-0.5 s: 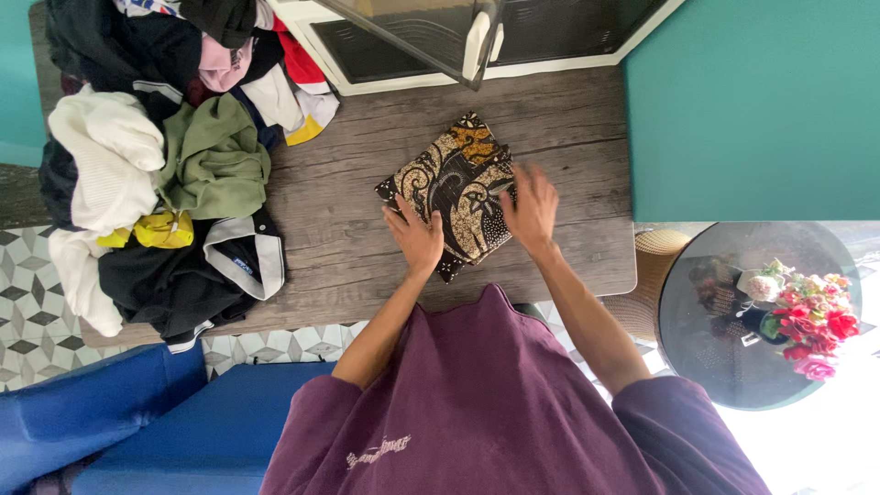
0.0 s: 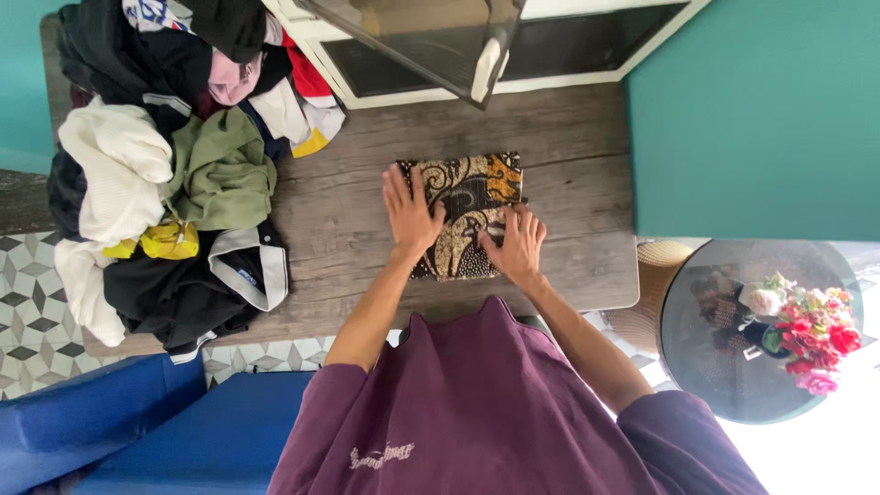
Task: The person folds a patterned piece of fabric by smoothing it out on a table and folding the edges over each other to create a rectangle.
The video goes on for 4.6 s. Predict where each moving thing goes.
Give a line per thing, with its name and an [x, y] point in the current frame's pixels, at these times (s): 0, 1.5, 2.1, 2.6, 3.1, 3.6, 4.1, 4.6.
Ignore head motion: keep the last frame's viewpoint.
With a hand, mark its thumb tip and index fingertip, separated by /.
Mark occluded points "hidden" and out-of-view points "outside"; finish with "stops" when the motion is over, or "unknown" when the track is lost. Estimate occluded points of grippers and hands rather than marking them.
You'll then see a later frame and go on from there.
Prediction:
folded black and gold batik shirt: [461, 216] [466, 210] [462, 216] [457, 199] [457, 177] [461, 211] stops
left hand: [438, 202]/[414, 167] [438, 239]/[410, 213] [424, 201]/[419, 198] [411, 187]/[406, 183] [421, 216]/[409, 197] [405, 233]/[401, 219] [407, 190]/[390, 186] [408, 188]/[404, 180]
right hand: [484, 236]/[505, 208] [467, 232]/[472, 199] [502, 193]/[509, 193] [502, 181]/[510, 177] [524, 220]/[508, 189] [538, 226]/[528, 207] [498, 191]/[520, 182] [497, 177]/[518, 167]

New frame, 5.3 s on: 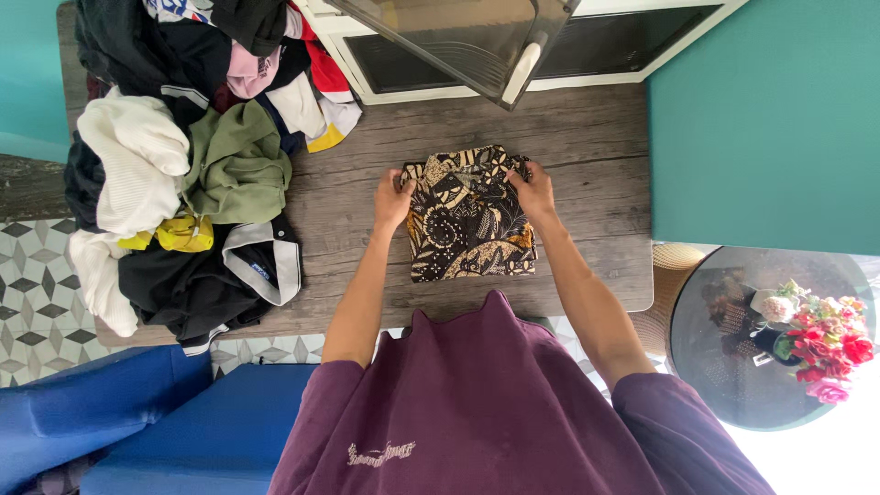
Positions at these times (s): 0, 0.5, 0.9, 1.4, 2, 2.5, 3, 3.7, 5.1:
left hand: [415, 180]/[399, 173] [417, 189]/[413, 169] [420, 194]/[415, 180] [418, 189]/[413, 174] [417, 167]/[412, 168] [417, 173]/[409, 172] [418, 173]/[412, 173] [458, 190]/[440, 162] [460, 242]/[443, 211]
right hand: [508, 172]/[525, 162] [519, 170]/[526, 164] [521, 169]/[527, 164] [523, 169]/[526, 161] [526, 169]/[532, 161] [527, 160]/[531, 158] [518, 162]/[525, 154] [487, 191]/[503, 161] [527, 98]/[547, 81]

